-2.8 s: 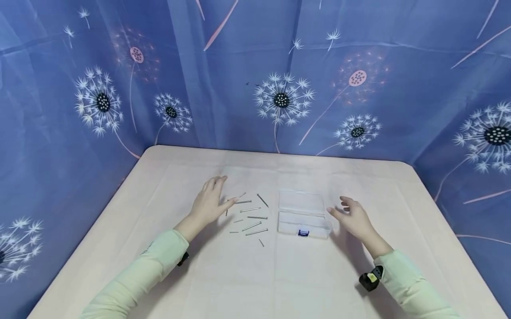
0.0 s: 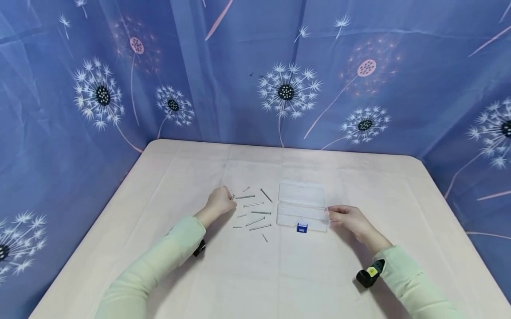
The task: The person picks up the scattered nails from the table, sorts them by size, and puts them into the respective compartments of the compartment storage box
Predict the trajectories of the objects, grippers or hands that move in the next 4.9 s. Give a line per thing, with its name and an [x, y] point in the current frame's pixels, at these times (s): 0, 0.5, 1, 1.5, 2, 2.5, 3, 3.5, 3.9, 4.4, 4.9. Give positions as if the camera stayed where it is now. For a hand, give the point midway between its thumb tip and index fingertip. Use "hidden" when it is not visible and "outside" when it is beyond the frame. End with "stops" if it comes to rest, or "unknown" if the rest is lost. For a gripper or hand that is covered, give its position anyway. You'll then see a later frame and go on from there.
long silver nail: [232, 198] [228, 198] [227, 198] [236, 196] [246, 196] [258, 200] [271, 200] [284, 199] [292, 203] [297, 206] [295, 212]
left hand: [233, 204] [228, 201] [229, 198] [239, 193] [248, 194] [256, 197] [268, 195] [281, 194] [290, 197] [296, 202] [296, 202]

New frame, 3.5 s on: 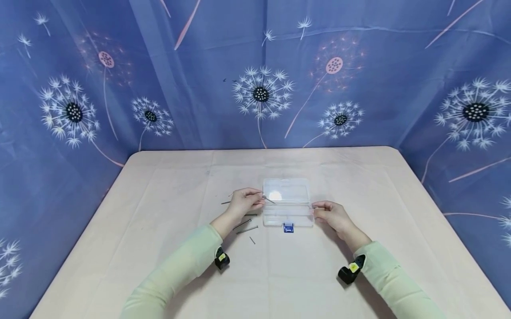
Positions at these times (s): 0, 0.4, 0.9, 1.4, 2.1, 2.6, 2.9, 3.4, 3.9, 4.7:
long silver nail: [268, 199] [276, 202] [282, 205] [280, 210] stops
left hand: [265, 195] [274, 197] [281, 201] [280, 201] [267, 199] [257, 199] [249, 198] [238, 196] [231, 200] [229, 200]

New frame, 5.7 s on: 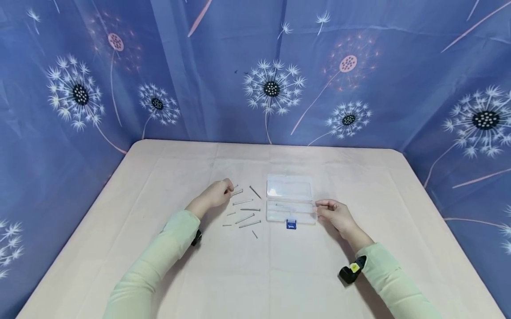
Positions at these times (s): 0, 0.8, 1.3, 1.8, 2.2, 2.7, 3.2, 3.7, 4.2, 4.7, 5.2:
long silver nail: [236, 191] [237, 182] [245, 183] [259, 187] [266, 188] [274, 188] [279, 192] [285, 199] [283, 204] stops
left hand: [234, 191] [236, 186] [245, 188] [255, 191] [262, 192] [270, 192] [278, 195] [281, 197] [283, 199] [278, 198] [264, 204]

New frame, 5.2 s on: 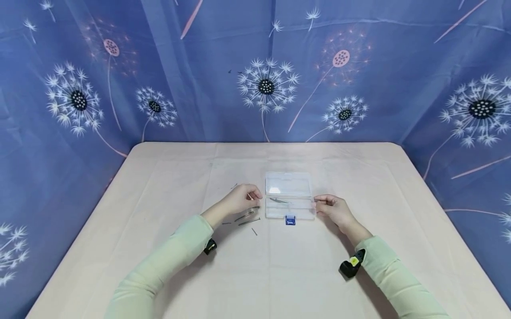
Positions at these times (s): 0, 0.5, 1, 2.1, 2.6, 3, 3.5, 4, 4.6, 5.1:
long silver nail: [249, 222] [249, 222] [249, 222] [252, 225] [253, 225] [252, 219] [257, 217] [260, 202] [268, 193] [283, 194]
left hand: [263, 201] [255, 212] [253, 222] [248, 225] [247, 226] [245, 225] [253, 221] [258, 208] [266, 196] [278, 195]

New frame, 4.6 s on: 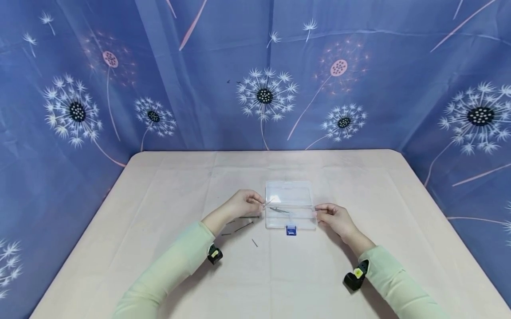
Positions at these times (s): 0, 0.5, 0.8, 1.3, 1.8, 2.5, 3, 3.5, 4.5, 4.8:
long silver nail: [268, 203] [283, 204] [289, 203] [291, 206] stops
left hand: [266, 206] [278, 205] [285, 205] [289, 206] [284, 205] [264, 213] [249, 227] [246, 231] stops

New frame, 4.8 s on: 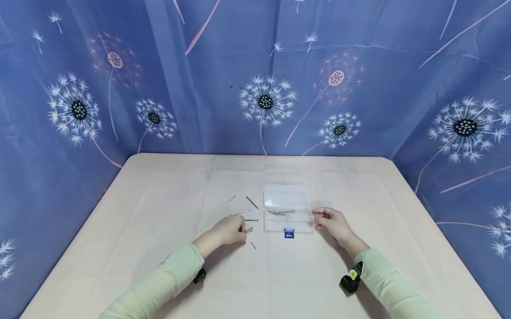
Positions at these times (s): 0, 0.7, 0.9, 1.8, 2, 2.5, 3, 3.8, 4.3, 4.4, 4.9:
long silver nail: [247, 230] [253, 219] [254, 212] [273, 203] [277, 203] [284, 209] [287, 210] stops
left hand: [244, 235] [252, 223] [255, 214] [275, 206] [279, 205] [283, 208] [288, 209] [281, 205] [259, 197] [255, 197] [237, 210]

